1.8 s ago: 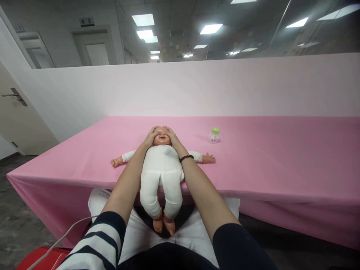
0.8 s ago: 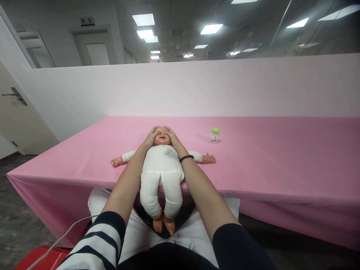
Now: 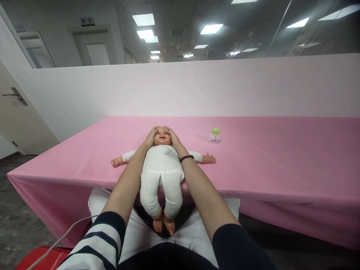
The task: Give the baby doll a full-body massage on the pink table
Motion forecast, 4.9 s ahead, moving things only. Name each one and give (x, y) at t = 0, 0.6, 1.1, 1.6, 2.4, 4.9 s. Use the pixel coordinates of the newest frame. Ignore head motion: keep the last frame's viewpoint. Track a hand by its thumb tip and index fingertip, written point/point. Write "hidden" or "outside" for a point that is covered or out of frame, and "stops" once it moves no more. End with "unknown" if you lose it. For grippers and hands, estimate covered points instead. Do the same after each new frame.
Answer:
left hand: (159, 129)/(160, 127) (159, 129)/(160, 127) (159, 129)/(160, 127) (159, 129)/(160, 127) (157, 129)/(160, 127) (150, 129)/(152, 127)

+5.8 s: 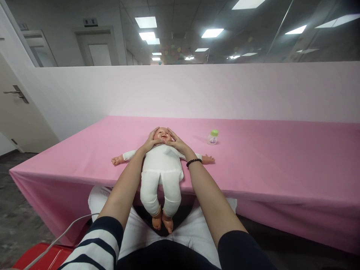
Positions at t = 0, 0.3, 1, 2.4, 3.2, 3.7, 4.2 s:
right hand: (168, 134)/(166, 132) (167, 134)/(166, 131) (166, 140)/(167, 127) stops

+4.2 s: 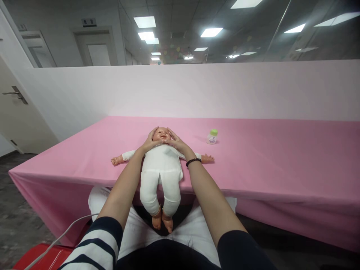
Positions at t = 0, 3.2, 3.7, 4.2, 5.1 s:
left hand: (163, 141)/(158, 127) (174, 144)/(184, 140) unknown
right hand: (164, 141)/(167, 128) (176, 136)/(174, 119) unknown

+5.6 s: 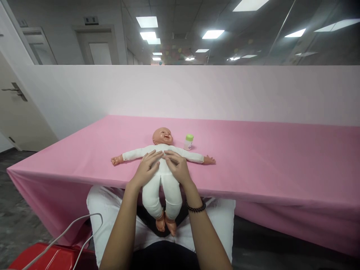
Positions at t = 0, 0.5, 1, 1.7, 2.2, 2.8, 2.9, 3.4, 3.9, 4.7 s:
left hand: (160, 162)/(163, 153) (155, 158)/(154, 149) (160, 164)/(165, 157) (153, 159)/(156, 155) (159, 163)/(157, 150) (160, 164)/(165, 159) (162, 164)/(165, 156) (157, 160)/(155, 152) (162, 167)/(167, 160) (159, 165)/(164, 162)
right hand: (167, 159)/(162, 158) (168, 156)/(173, 148) (165, 161)/(160, 155) (174, 154)/(167, 157) (165, 159)/(166, 148) (165, 161)/(160, 157) (164, 162)/(160, 153) (172, 157)/(170, 152) (165, 161)/(160, 154) (168, 161)/(162, 160)

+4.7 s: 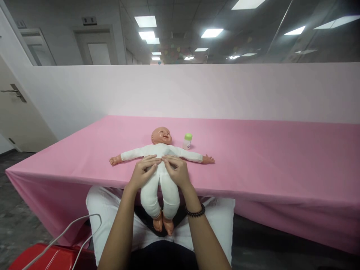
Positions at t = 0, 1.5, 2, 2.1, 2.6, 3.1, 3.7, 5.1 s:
left hand: (157, 164)/(162, 161) (162, 160)/(165, 149) (139, 157)/(133, 147) (134, 157)/(129, 147) (124, 156)/(117, 156) (127, 143)/(125, 145) (146, 149)/(145, 142) unknown
right hand: (166, 160)/(161, 160) (161, 157)/(160, 147) (181, 156)/(185, 148) (186, 157)/(191, 149) (198, 157)/(203, 153) (200, 146)/(205, 143) (179, 152)/(182, 141) (197, 147)/(199, 144)

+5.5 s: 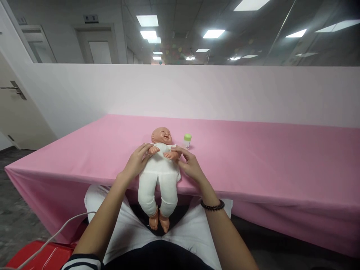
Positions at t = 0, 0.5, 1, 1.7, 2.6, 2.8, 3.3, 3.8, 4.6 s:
left hand: (152, 154)/(155, 146) (141, 148)/(138, 139) (125, 150)/(125, 148) (145, 159)/(153, 151) (131, 150)/(127, 147) (146, 153)/(142, 145) (148, 156)/(145, 147) (125, 152)/(123, 150) (149, 158)/(149, 149)
right hand: (176, 159)/(171, 150) (185, 150)/(190, 140) (197, 155)/(199, 153) (175, 164)/(166, 153) (194, 153)/(200, 148) (181, 155)/(188, 145) (175, 159)/(175, 148) (197, 156)/(201, 154) (174, 162)/(166, 152)

